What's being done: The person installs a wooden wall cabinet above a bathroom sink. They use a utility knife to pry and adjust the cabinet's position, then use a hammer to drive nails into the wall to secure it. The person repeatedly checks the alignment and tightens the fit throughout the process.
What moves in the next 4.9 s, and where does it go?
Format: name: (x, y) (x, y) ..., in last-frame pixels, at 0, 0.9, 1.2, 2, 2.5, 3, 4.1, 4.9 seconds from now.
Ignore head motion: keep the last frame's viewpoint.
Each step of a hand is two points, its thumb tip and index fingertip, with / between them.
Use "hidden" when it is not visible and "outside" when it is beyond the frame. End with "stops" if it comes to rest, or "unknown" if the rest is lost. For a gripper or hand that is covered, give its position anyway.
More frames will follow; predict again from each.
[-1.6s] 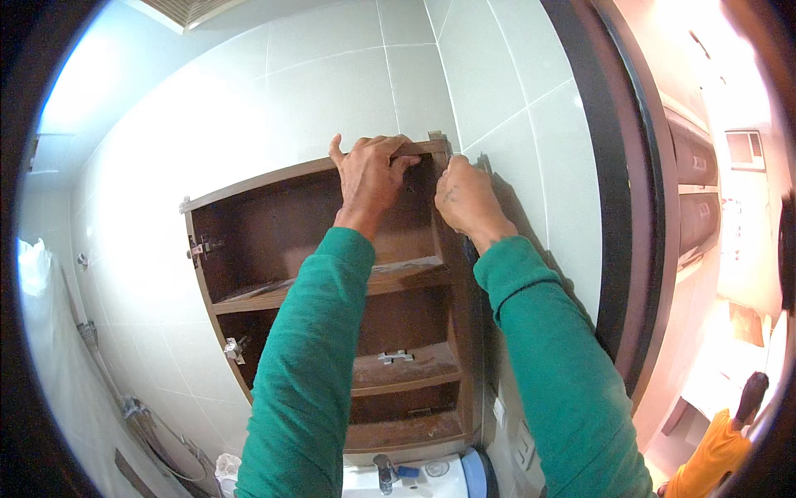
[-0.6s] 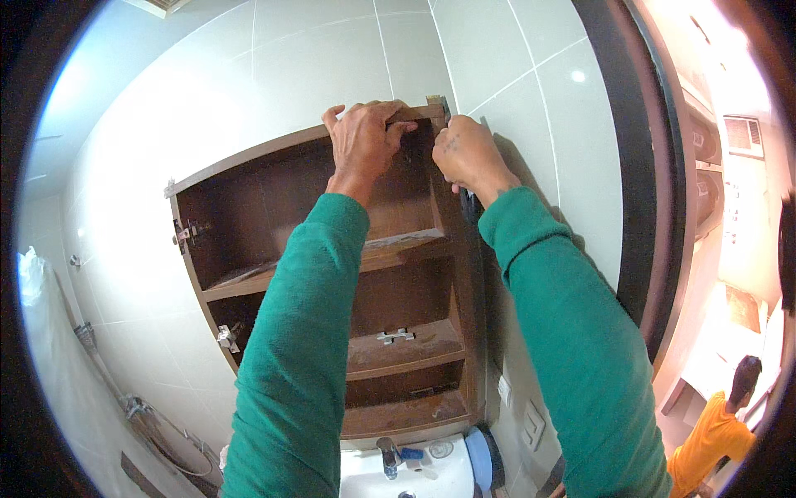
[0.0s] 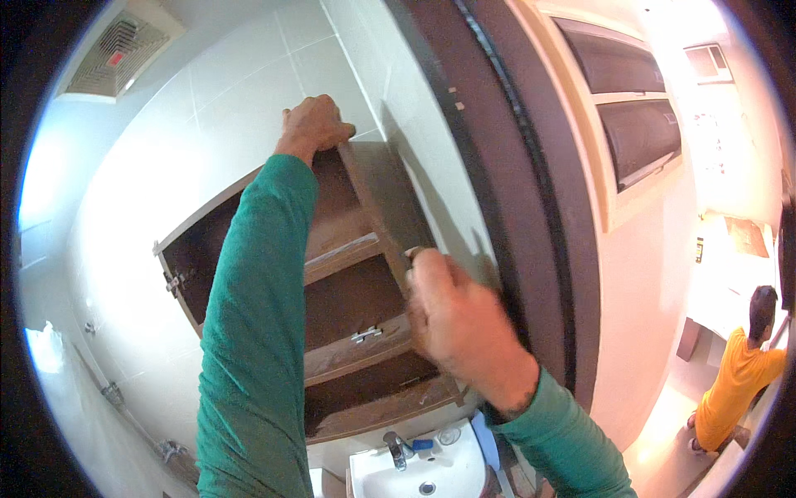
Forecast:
black utility knife: (418, 264) (441, 246) (475, 391) (467, 394) (485, 410) (478, 401) (467, 394) (466, 391)
left hand: (349, 128)/(333, 126) (464, 495)/(468, 492) outside outside (430, 486)/(439, 492) (453, 395)/(454, 398) stops
right hand: (421, 286)/(425, 269) (421, 247)/(425, 232) (469, 401)/(469, 388) (454, 397)/(464, 385) (473, 407)/(479, 404) (474, 408)/(477, 402) (468, 405)/(467, 398) (465, 403)/(464, 395)

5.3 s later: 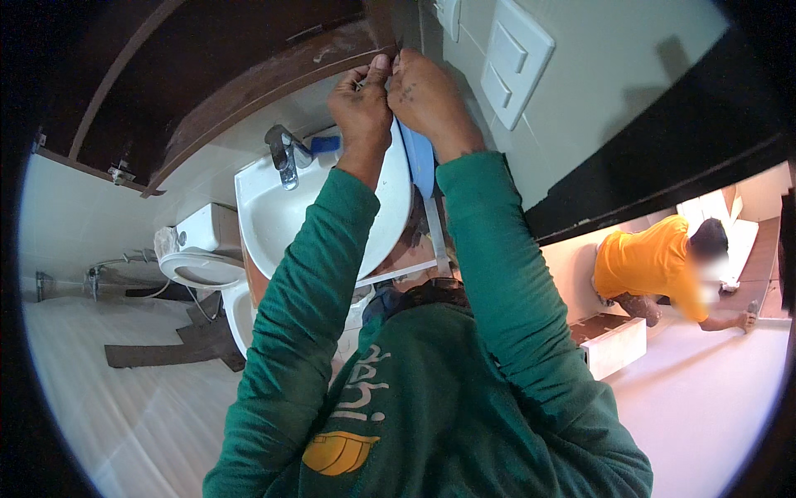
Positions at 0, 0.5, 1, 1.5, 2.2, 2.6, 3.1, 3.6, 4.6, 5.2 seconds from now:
black utility knife: (403, 60) (405, 68) (400, 70) (401, 65) (453, 191) (547, 316) (541, 300) (497, 304) (379, 296) (383, 273)
small brown edge banding piece: (391, 55) (390, 60) (387, 60) (389, 58) (329, 135) (313, 235) hidden hidden hidden hidden
left hand: (382, 59)/(384, 68) (381, 58)/(381, 68) (380, 59)/(379, 69) (381, 59)/(383, 70) (337, 128)/(344, 129) (359, 232)/(357, 226) (315, 241)/(308, 239) (376, 297)/(374, 288) (190, 245)/(183, 237) (179, 172)/(163, 181)
right hand: (395, 72)/(399, 72) (403, 87)/(404, 80) (399, 91)/(400, 84) (396, 83)/(397, 79) (450, 211)/(450, 198) (528, 325)/(526, 315) (522, 313)/(521, 303) (499, 330)/(497, 312) (362, 307)/(366, 295) (366, 284)/(372, 275)

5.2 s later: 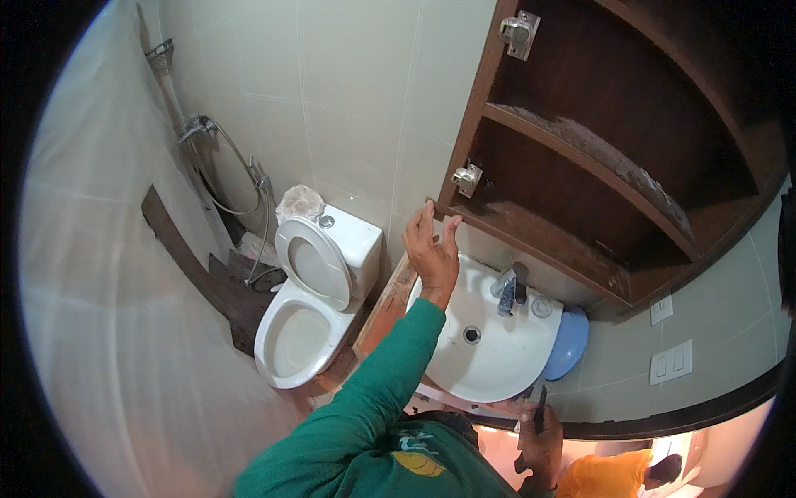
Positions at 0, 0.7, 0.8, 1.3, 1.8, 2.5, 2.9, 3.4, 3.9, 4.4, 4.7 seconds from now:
black utility knife: (539, 417) (523, 364) (522, 362) (539, 390) (519, 391) (509, 396) (496, 417) (522, 394) (608, 388) hidden hidden
left hand: (458, 221)/(432, 204) (458, 222)/(443, 209) (458, 218)/(438, 207) outside unknown
right hand: (523, 417)/(524, 413) (510, 369)/(508, 364) (508, 370)/(508, 362) (525, 402)/(536, 382) (495, 402)/(517, 384) (500, 393)/(522, 380) (490, 410)/(515, 396) (511, 399)/(531, 381) (628, 369)/(616, 359) unknown

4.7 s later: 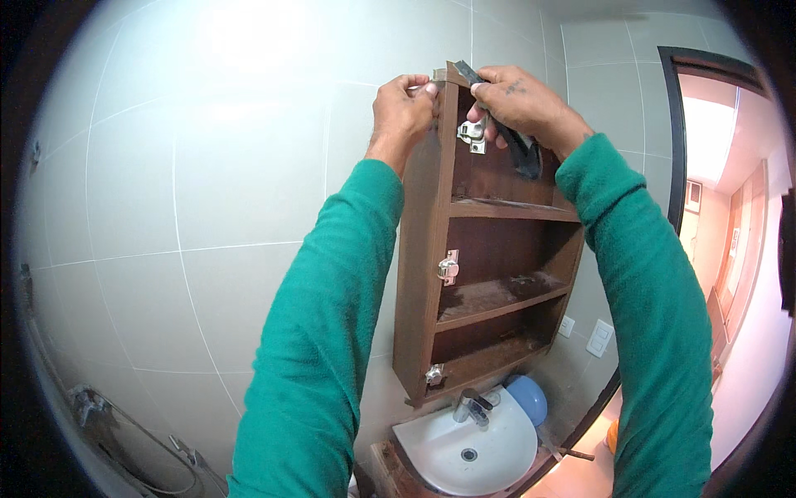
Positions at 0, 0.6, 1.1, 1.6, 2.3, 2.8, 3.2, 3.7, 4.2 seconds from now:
black utility knife: (498, 120) (497, 103) (496, 106) (508, 77) (495, 63) (495, 66) (482, 75) (500, 75) (509, 76)
left hand: (435, 86)/(430, 85) (444, 76)/(438, 78) (440, 77)/(437, 79) (440, 72)/(439, 76) (438, 69)/(438, 72) (424, 94)/(422, 97) (426, 74)/(422, 77) (415, 69)/(416, 83) (426, 69)/(427, 82)
right hand: (475, 84)/(469, 94) (469, 78)/(456, 79) (470, 81)/(455, 83) (475, 67)/(478, 78) (469, 67)/(474, 83) (464, 72)/(470, 81) (458, 72)/(460, 86) (453, 74)/(454, 88) (472, 79)/(469, 91)

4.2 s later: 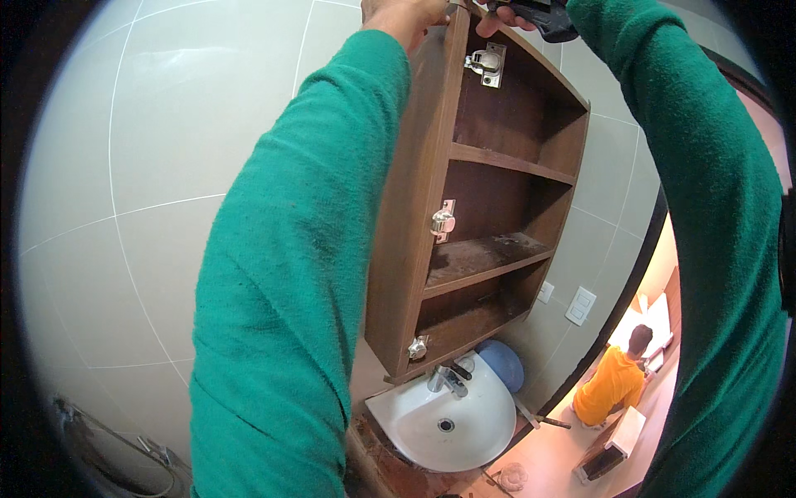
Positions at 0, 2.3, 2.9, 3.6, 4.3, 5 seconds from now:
black utility knife: (532, 12) (516, 31) (540, 35) (476, 29) (710, 178) (634, 308)
left hand: outside/(425, 9) outside/(408, 7) outside/(453, 12) outside/(343, 8) (482, 477)/(485, 473) (486, 464)/(485, 458)
right hand: (486, 9)/(482, 20) (481, 11)/(487, 20) (509, 6)/(526, 19) (435, 4)/(436, 22) (698, 152)/(683, 142) (637, 281)/(614, 274)

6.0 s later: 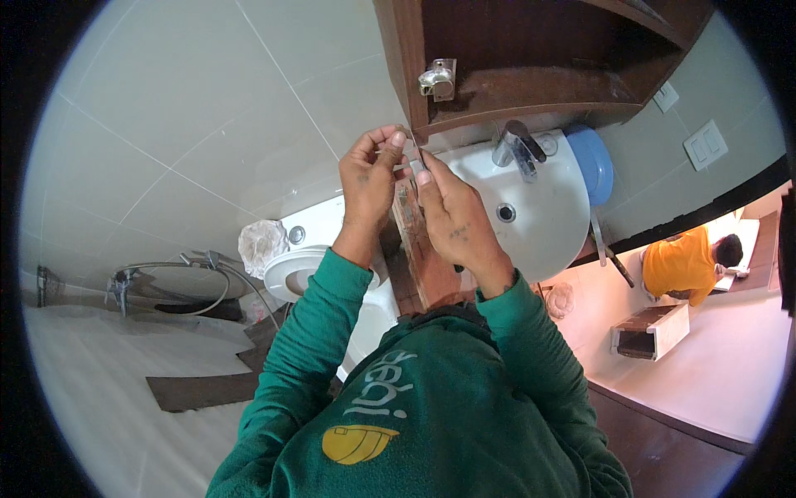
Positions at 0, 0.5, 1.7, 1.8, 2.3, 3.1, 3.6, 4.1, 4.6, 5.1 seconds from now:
black utility knife: (425, 169) (426, 163) (422, 157) (424, 158) (427, 173) (555, 310) (634, 337) (624, 289) (612, 271) (600, 259)
small brown edge banding piece: (405, 132) (404, 132) (407, 130) (409, 129) (407, 128) (450, 278) hidden hidden hidden hidden
left hand: (400, 134)/(399, 131) (397, 132)/(395, 133) (400, 134)/(400, 131) (401, 132)/(402, 130) (401, 131)/(400, 131) (440, 277)/(440, 271) (553, 309)/(557, 308) (426, 85)/(349, 48) (440, 149)/(394, 120) (423, 159)/(412, 147)
right hand: (424, 173)/(421, 154) (423, 172)/(423, 154) (408, 148)/(414, 159) (413, 149)/(417, 160) (416, 166)/(418, 173) (551, 290)/(543, 276) (644, 317)/(633, 312) (636, 259)/(624, 258) (609, 258)/(607, 255) (597, 250)/(595, 244)

